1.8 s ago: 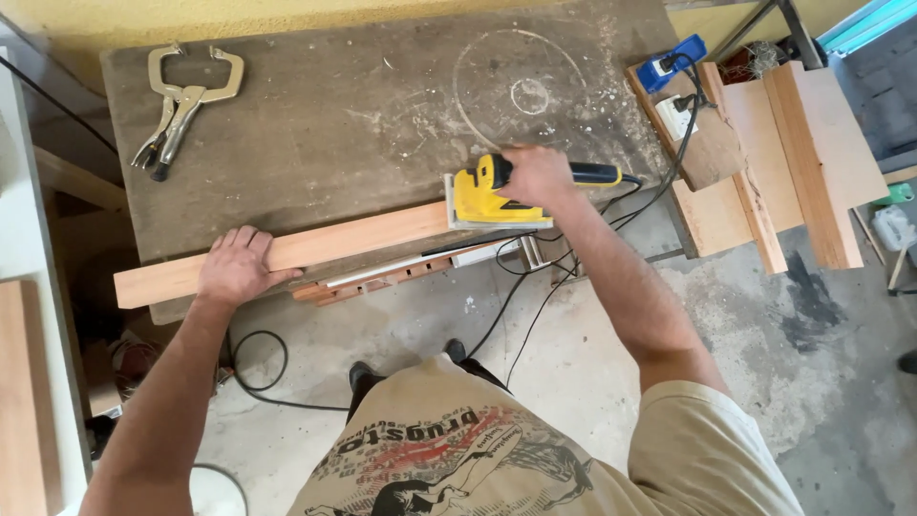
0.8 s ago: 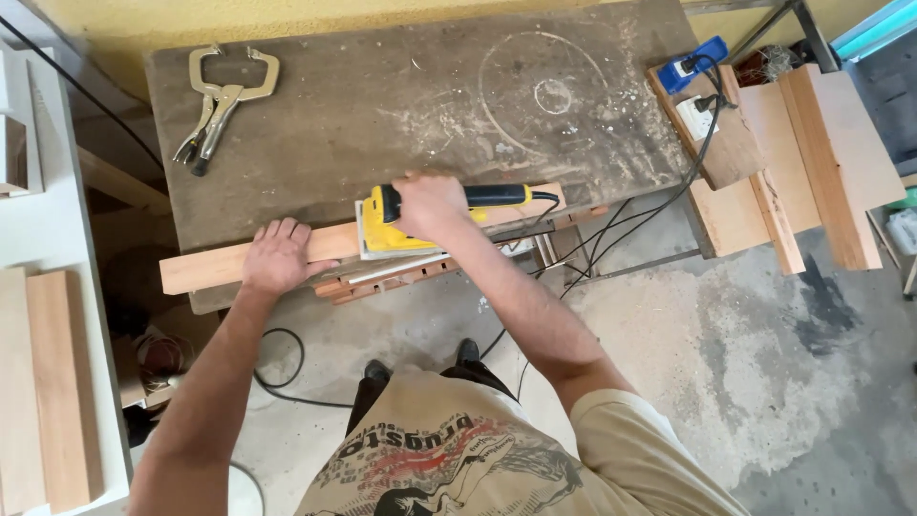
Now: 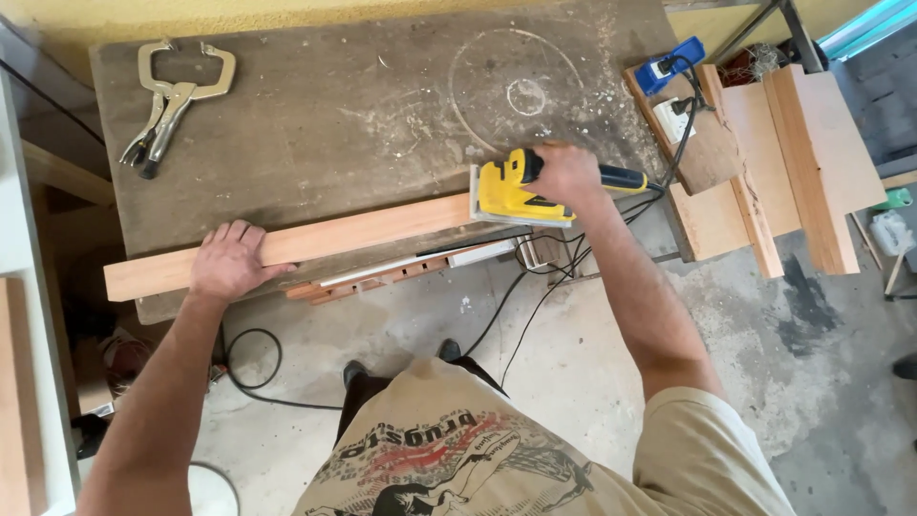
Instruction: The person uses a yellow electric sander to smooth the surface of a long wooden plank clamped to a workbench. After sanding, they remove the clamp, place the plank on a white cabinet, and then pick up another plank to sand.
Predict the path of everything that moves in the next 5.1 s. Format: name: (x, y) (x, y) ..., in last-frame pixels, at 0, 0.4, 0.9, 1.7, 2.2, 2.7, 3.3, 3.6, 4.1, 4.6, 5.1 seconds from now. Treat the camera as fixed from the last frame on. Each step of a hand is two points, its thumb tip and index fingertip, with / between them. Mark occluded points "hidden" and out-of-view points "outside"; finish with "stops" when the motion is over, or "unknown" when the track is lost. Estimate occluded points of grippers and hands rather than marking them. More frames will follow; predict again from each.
yellow electric sander: (527, 191) (482, 204) (352, 238) (530, 182) (433, 212) (376, 220) (529, 176) (490, 194) (363, 234) (484, 201) (529, 193)
long wooden plank: (332, 238) (330, 239) (296, 246) (335, 233) (323, 231) (306, 238) (333, 232) (330, 236) (297, 252) (324, 245) (324, 246)
right hand: (524, 192)/(532, 158) (472, 209)/(479, 182) (337, 243)/(339, 214) (522, 179)/(534, 145) (424, 215)/(425, 187) (365, 224)/(362, 190) (525, 175)/(535, 144) (484, 197)/(494, 171) (344, 239)/(344, 210) (478, 204)/(484, 173) (518, 197)/(534, 164)

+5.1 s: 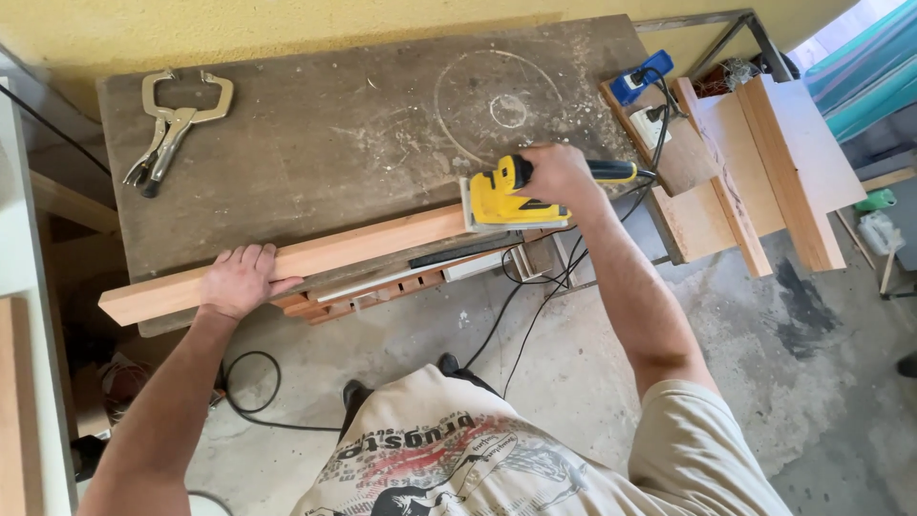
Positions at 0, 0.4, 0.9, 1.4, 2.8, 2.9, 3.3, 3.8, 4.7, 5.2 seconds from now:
yellow electric sander: (519, 195) (400, 241) (423, 226) (536, 202) (479, 211) (506, 207) (507, 202) (379, 224) (530, 194) (441, 215)
left hand: (299, 278)/(269, 249) (295, 284)/(264, 261) (293, 283)/(256, 269) (284, 285)/(250, 272) (283, 281)/(249, 267) (281, 281)/(249, 266) (269, 272)/(254, 258) stops
right hand: (508, 200)/(522, 168) (384, 244)/(384, 218) (416, 229)/(418, 204) (535, 204)/(545, 180) (477, 214)/(480, 189) (507, 212)/(509, 184) (500, 208)/(507, 177) (361, 232)/(361, 202) (525, 197)/(537, 168) (434, 222)/(436, 190)

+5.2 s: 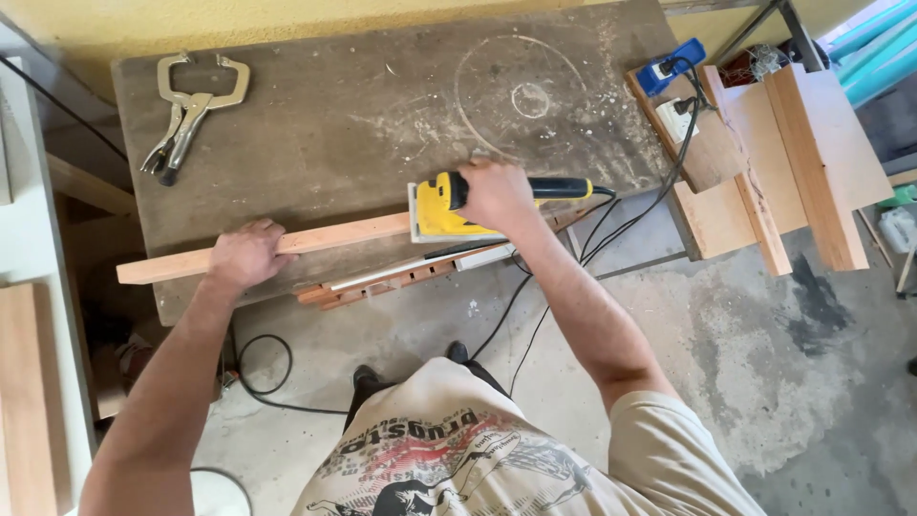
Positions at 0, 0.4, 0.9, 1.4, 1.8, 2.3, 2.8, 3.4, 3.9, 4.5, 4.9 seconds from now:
yellow electric sander: (467, 206) (387, 229) (508, 195) (527, 193) (420, 223) (442, 228) (549, 191) (413, 226) (460, 213) (540, 197) (455, 222)
long wooden plank: (341, 234) (320, 241) (341, 236) (341, 236) (340, 239) (346, 249) (350, 249) (342, 252) stops
left hand: (291, 257)/(279, 240) (295, 258)/(281, 242) (296, 256)/(281, 243) (295, 263)/(283, 242) (297, 264)/(289, 238) (313, 282)/(291, 238) (312, 285)/(287, 246) (312, 285)/(290, 248) (307, 284)/(287, 246) stops
right hand: (460, 214)/(462, 181) (374, 236)/(371, 205) (502, 199)/(511, 167) (522, 198)/(533, 169) (409, 230)/(408, 198) (430, 231)/(434, 204) (550, 196)/(553, 165) (402, 231)/(402, 204) (456, 218)/(456, 191) (539, 200)/(544, 171) (449, 224)/(450, 197)

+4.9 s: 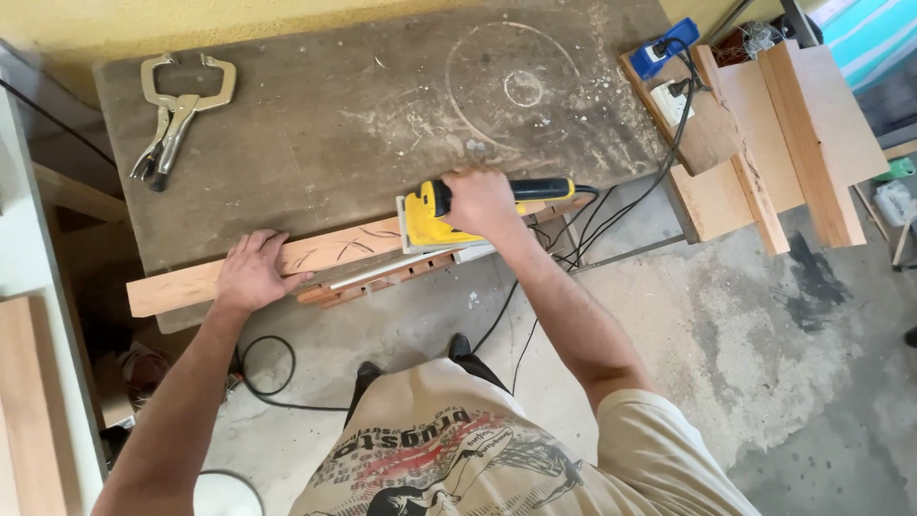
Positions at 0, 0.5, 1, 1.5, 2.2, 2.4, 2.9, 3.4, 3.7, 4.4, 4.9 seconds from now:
yellow electric sander: (456, 215) (416, 226) (541, 184) (455, 212) (446, 206) (502, 189) (498, 193) (384, 238) (440, 221) (516, 193) (396, 229)
long wooden plank: (341, 247) (334, 248) (342, 242) (338, 242) (338, 242) (349, 238) (348, 239) (316, 254) (335, 250) (342, 245) (328, 251)
left hand: (308, 278)/(286, 236) (300, 276)/(283, 241) (303, 271)/(285, 239) (302, 273)/(285, 237) (293, 274)/(284, 236) (294, 275)/(286, 239) (299, 278)/(282, 244) (302, 282)/(289, 250) stops
right hand: (450, 218)/(450, 190) (401, 234)/(401, 206) (536, 188)/(544, 160) (443, 216)/(443, 184) (434, 210)/(434, 182) (491, 190)/(496, 162) (494, 196)/(495, 168) (368, 244)/(363, 215) (430, 225)/(430, 198) (510, 197)/(519, 170) (382, 231)/(380, 205)

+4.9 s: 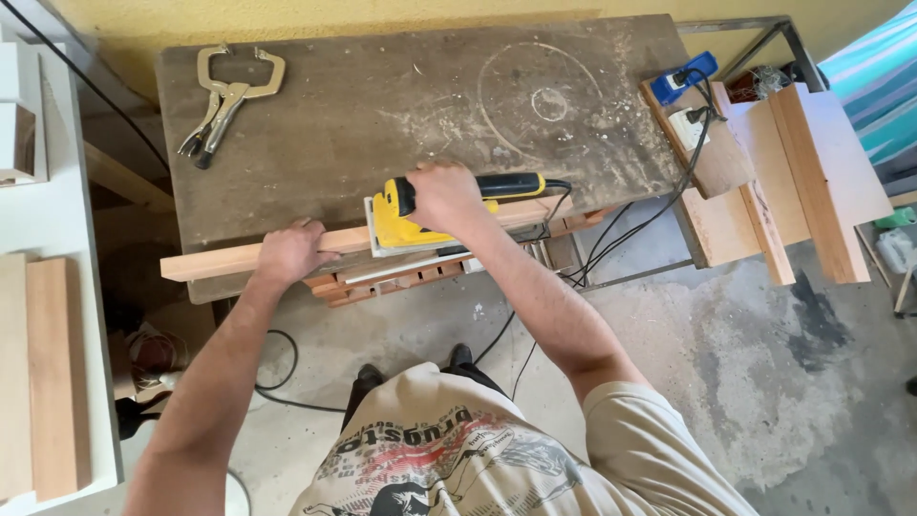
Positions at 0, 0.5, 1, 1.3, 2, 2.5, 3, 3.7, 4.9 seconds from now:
yellow electric sander: (427, 218) (450, 210) (534, 190) (575, 180) (618, 167) (634, 163) stops
long wooden plank: (355, 238) (357, 239) (362, 236) (361, 238) (373, 257) (398, 294) (453, 333) (276, 438) outside
left hand: (336, 259)/(320, 240) (335, 259)/(315, 241) (335, 259)/(315, 242) (334, 257)/(310, 244) (375, 272)/(349, 261) (422, 297)/(388, 298) (426, 394)/(398, 351) outside outside
right hand: (414, 217)/(415, 192) (444, 230)/(447, 166) (559, 204)/(567, 157) (600, 185)/(621, 155) (631, 161)/(662, 158) (569, 199)/(612, 161) (543, 267)/(535, 251) (275, 308)/(254, 326) (288, 357)/(297, 361)

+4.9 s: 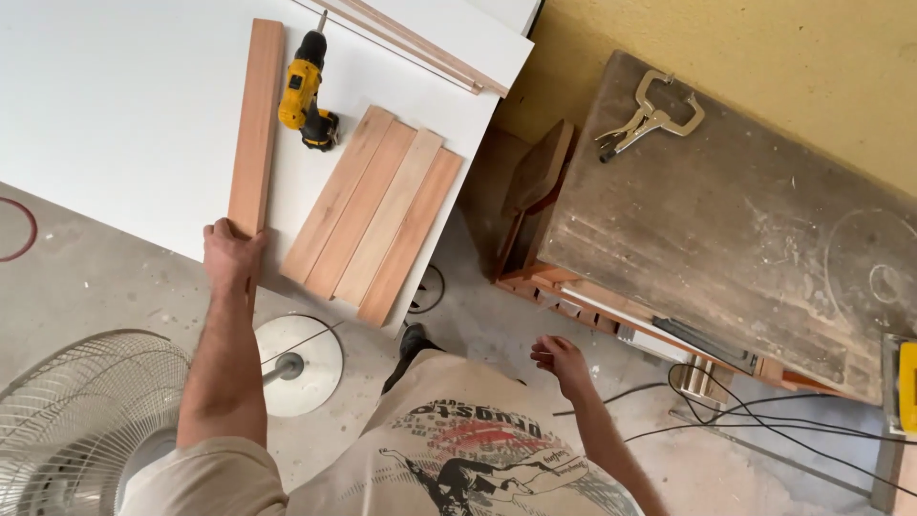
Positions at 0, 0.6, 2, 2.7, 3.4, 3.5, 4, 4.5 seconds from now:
long wooden plank: (248, 208) (261, 161) (261, 161) (288, 201) (311, 193) (311, 193) hidden hidden
yellow and black cordless drill: (305, 95) (308, 101) (408, 11) outside outside outside hidden hidden
left hand: (265, 237)/(235, 231) (333, 132)/(313, 114) (385, 23)/outside (311, 192)/(299, 167) (379, 199)/(364, 172) (489, 254)/(488, 224) (659, 324)/(668, 358) (810, 469)/(796, 475)
right hand: (544, 335)/(539, 340) (561, 238)/(564, 241) (563, 233)/(562, 243) (560, 226)/(564, 235) (565, 224)/(564, 231) (582, 248)/(568, 248) (632, 389)/(662, 347) outside

